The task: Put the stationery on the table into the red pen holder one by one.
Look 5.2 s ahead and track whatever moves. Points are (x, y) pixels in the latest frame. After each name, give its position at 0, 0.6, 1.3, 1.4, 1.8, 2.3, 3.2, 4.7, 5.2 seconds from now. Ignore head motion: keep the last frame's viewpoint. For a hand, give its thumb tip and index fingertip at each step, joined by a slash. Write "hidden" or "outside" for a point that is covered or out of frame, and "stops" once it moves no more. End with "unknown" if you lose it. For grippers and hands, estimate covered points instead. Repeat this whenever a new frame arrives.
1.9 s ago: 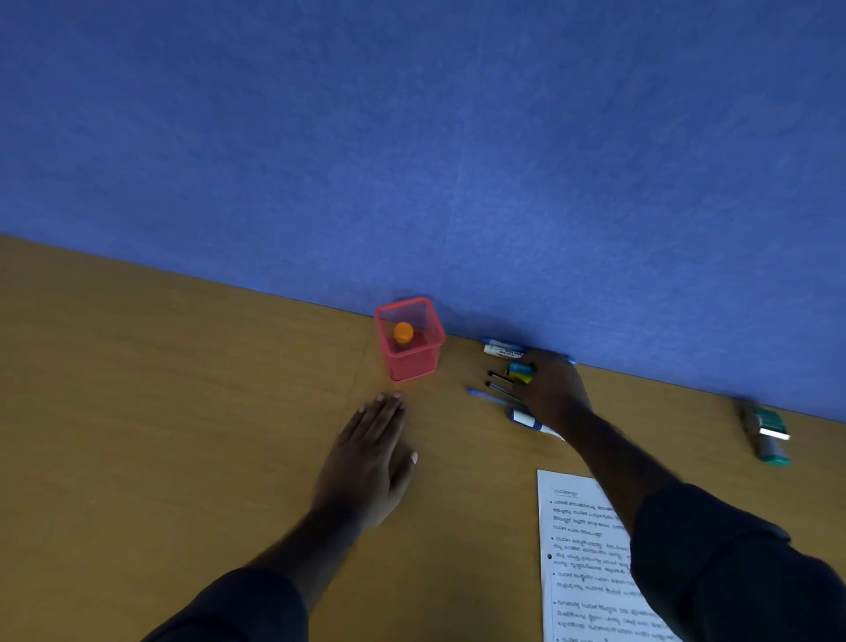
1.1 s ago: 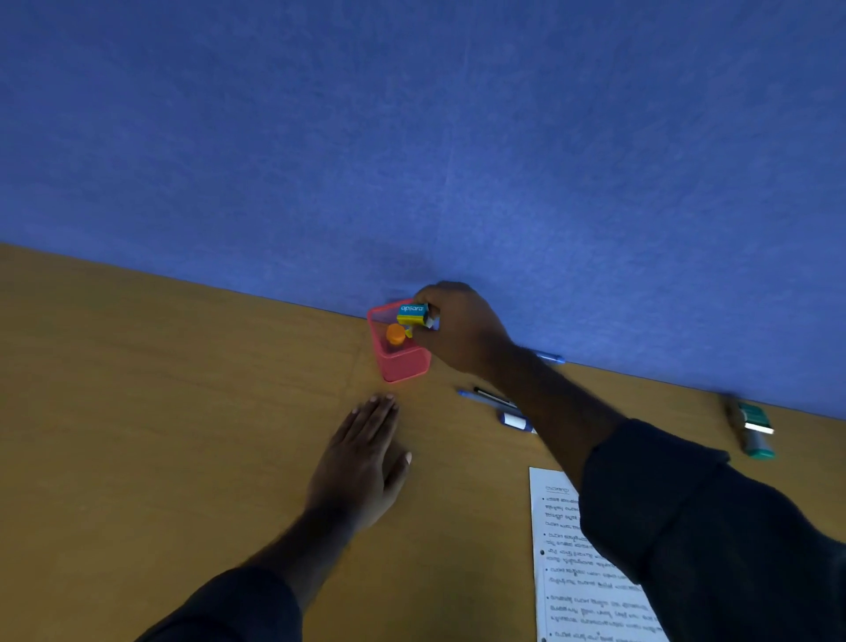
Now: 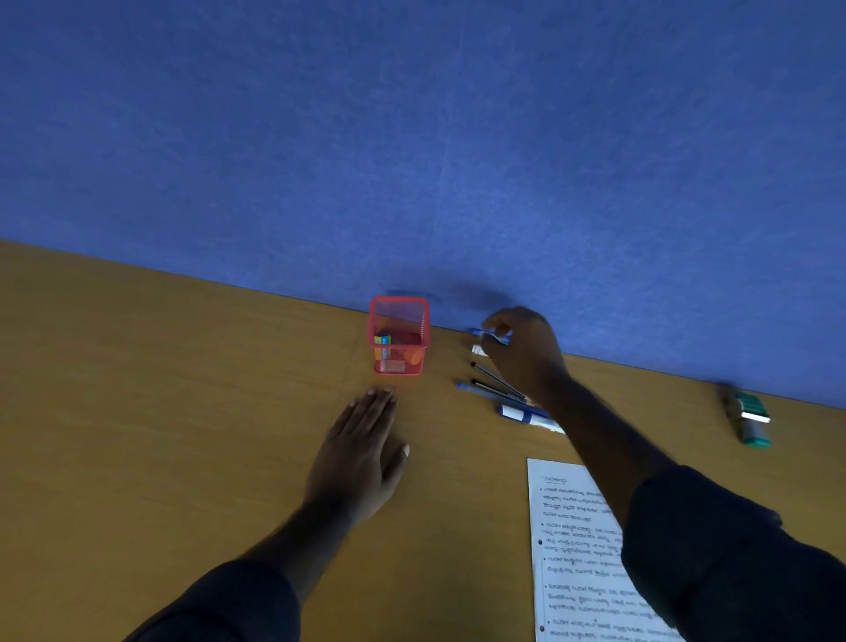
white marker with blue cap: (531, 418) (528, 424) (467, 291) (445, 294) (414, 325) (401, 323) (394, 337) stops
white marker with black cap: (481, 351) (481, 351) (481, 351) (481, 351) (481, 351) (481, 351) (511, 358) (416, 329) (408, 341)
right hand: (486, 339)/(484, 330) (523, 426)/(521, 403) (473, 288)/(483, 249) (449, 290)/(458, 248) (414, 319)/(414, 284) (405, 319)/(403, 292) (545, 382)/(535, 356) (414, 332)/(410, 319) (504, 364)/(497, 348)

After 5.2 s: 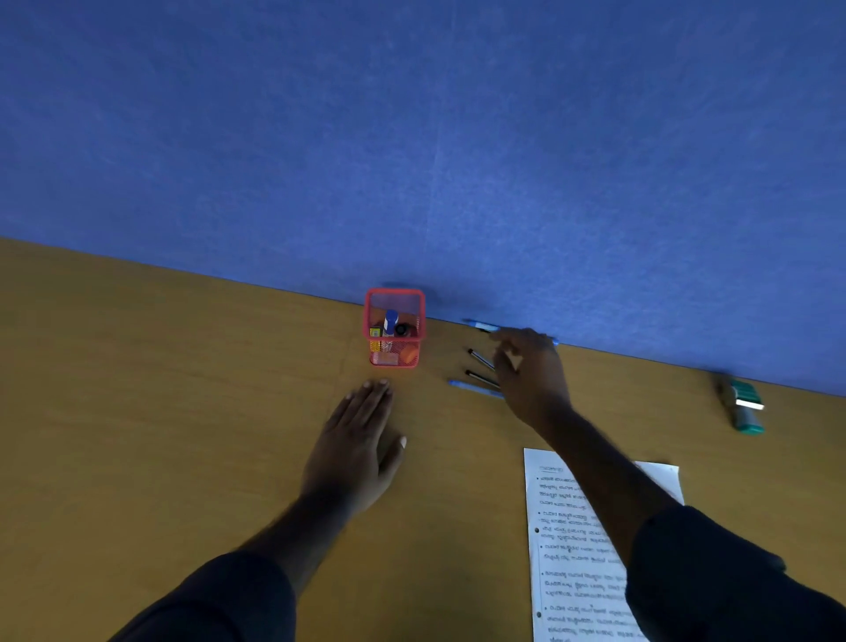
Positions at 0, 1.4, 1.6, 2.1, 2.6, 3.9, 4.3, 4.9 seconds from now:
bunch of thin dark pens: (485, 369) (488, 377) (496, 367) (423, 312) (408, 320) stops
light blue ballpoint pen: (477, 389) (479, 370) (491, 380) hidden hidden (519, 310) (440, 304) (419, 321)
right hand: (498, 355)/(492, 338) (508, 386)/(499, 375) (520, 376)/(507, 370) (472, 327)/(460, 323) (444, 315)/(422, 301) (512, 308)/(512, 305) (449, 286)/(442, 287) (461, 304)/(465, 325)

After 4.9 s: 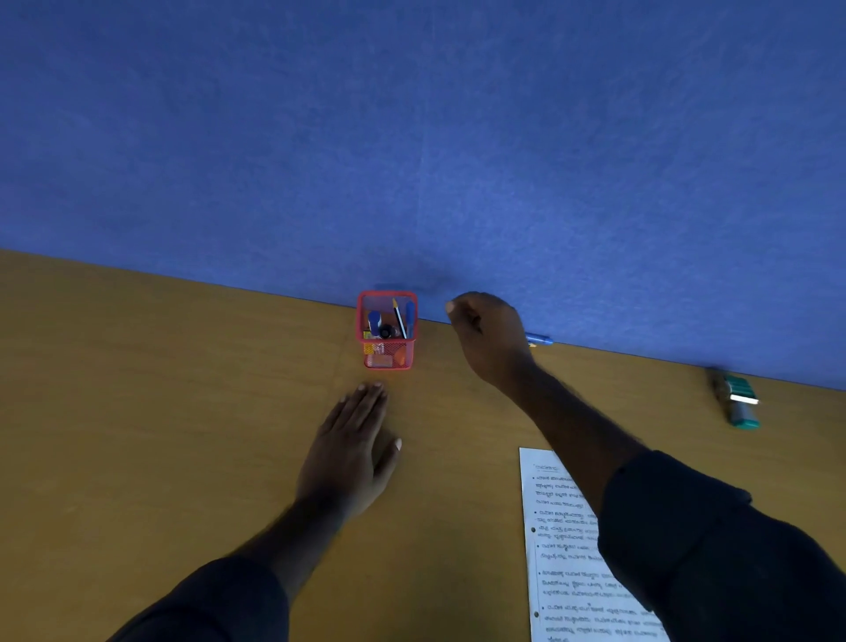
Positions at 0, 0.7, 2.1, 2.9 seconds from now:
blue pen and striped black pen pair: (538, 340) (498, 341) (412, 282) (393, 306)
right hand: (451, 304)/(455, 325) (520, 361)/(520, 334) (435, 297)/(431, 278) (413, 286)/(412, 281)

